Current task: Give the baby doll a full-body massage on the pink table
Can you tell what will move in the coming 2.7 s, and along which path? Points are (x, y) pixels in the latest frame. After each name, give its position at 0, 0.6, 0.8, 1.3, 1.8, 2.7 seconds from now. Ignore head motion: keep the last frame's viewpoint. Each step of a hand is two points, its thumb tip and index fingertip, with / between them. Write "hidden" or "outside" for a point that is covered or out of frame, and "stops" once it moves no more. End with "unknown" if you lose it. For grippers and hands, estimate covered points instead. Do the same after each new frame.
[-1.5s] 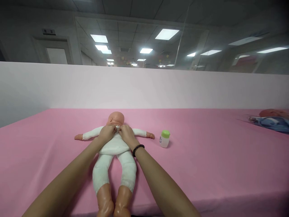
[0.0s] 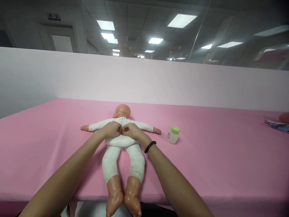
left hand: (119, 132)/(118, 135) (120, 135)/(118, 136) (118, 139)/(117, 139) (119, 139)/(119, 139) (120, 132)/(118, 134) (118, 122)/(119, 124)
right hand: (125, 133)/(126, 135) (125, 137)/(123, 138) (126, 139)/(126, 140) (127, 139)/(127, 139) (125, 131)/(126, 132) (125, 123)/(124, 126)

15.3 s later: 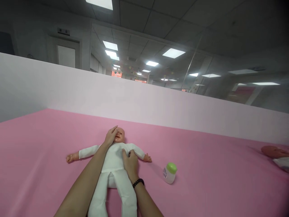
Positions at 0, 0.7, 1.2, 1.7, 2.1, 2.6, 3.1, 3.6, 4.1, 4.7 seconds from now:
right hand: (124, 151)/(127, 157) (122, 131)/(121, 129) (121, 131)/(122, 130) (121, 129)/(122, 129) (120, 131)/(120, 129) (122, 128)/(121, 127) stops

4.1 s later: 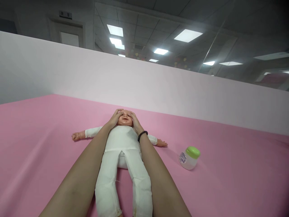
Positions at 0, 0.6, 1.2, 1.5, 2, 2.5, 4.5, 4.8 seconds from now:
baby doll with white cloth body: (122, 146) (123, 146) (123, 146) (123, 146) (122, 146) (122, 146) (126, 142) (126, 140)
left hand: (124, 113)/(123, 110) (123, 113)/(123, 110) (123, 112)/(123, 110) (125, 112)/(123, 110) (124, 113)/(123, 110) (126, 123)/(123, 109) (123, 121)/(124, 109) (119, 115)/(126, 109)

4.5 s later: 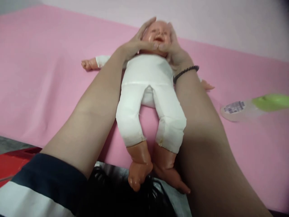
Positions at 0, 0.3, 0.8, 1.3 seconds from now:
left hand: (150, 42)/(155, 18) (144, 30)/(158, 18) (156, 45)/(155, 16) (157, 44)/(154, 17)
right hand: (167, 33)/(162, 25) (186, 19)/(162, 29) (157, 44)/(168, 22) (158, 44)/(168, 20)

